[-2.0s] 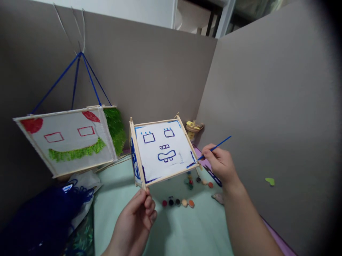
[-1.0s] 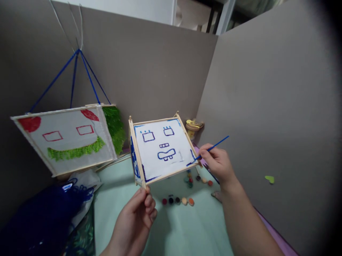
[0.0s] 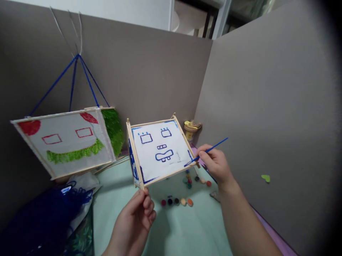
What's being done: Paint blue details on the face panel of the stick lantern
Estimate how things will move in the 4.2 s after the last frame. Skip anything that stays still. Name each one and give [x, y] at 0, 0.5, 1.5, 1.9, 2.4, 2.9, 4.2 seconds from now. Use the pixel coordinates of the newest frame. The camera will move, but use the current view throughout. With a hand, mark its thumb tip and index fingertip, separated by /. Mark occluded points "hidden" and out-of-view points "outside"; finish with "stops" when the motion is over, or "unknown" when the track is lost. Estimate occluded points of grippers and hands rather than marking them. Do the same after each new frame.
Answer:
thin blue paintbrush: [207, 151] [208, 151] [210, 152] [208, 153] [219, 151] [212, 149] [230, 144]
left hand: [146, 193]/[148, 193] [148, 192]/[149, 193] [150, 192]/[149, 197] [151, 193]/[150, 196] [154, 195]/[153, 196] [153, 196]/[152, 196] [149, 189]/[146, 193]
right hand: [199, 152]/[196, 158] [201, 151]/[198, 156] [201, 152]/[198, 157] [198, 155]/[195, 160] [209, 151]/[206, 156] [203, 150]/[201, 156] [226, 140]/[219, 137]

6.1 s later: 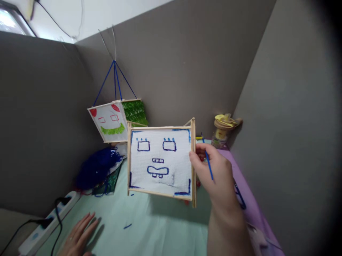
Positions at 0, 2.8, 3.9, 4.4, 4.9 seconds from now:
stick lantern with blue painted face: [160, 161] [167, 163] [159, 147] [163, 145] [165, 144]
thin blue paintbrush: [208, 162] [209, 162] [212, 233] [182, 211] [179, 207]
left hand: [91, 250]/[97, 222] [101, 183]/[109, 173] [136, 172]/[134, 179] [137, 171]/[137, 177] [136, 170]/[137, 177]
right hand: [193, 153]/[192, 150] [193, 155]/[198, 152] [198, 220]/[193, 214] [176, 203]/[170, 199] [174, 200]/[169, 198]

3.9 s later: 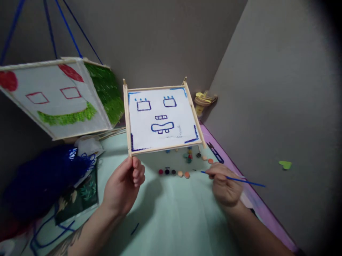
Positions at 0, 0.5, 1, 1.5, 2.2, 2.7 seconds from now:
thin blue paintbrush: [230, 178] [192, 180] [186, 179] [197, 173] [195, 169] [187, 169]
right hand: [217, 175]/[205, 176] [182, 177]/[176, 175] [179, 176]/[173, 176] [185, 172]/[182, 173] [185, 169]/[184, 171] [176, 170]/[175, 173]

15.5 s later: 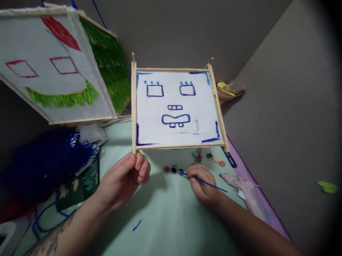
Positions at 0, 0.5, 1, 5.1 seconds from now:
stick lantern with blue painted face: [176, 108] [176, 108] [175, 107] [174, 140]
thin blue paintbrush: [203, 181] [199, 173] [200, 171] [306, 132]
left hand: [136, 154]/[136, 170] [136, 154]/[136, 171] [136, 154]/[136, 171] [146, 187]/[136, 203]
right hand: [193, 179]/[189, 180] [188, 171]/[186, 175] [189, 170]/[187, 173] [258, 111]/[252, 109]

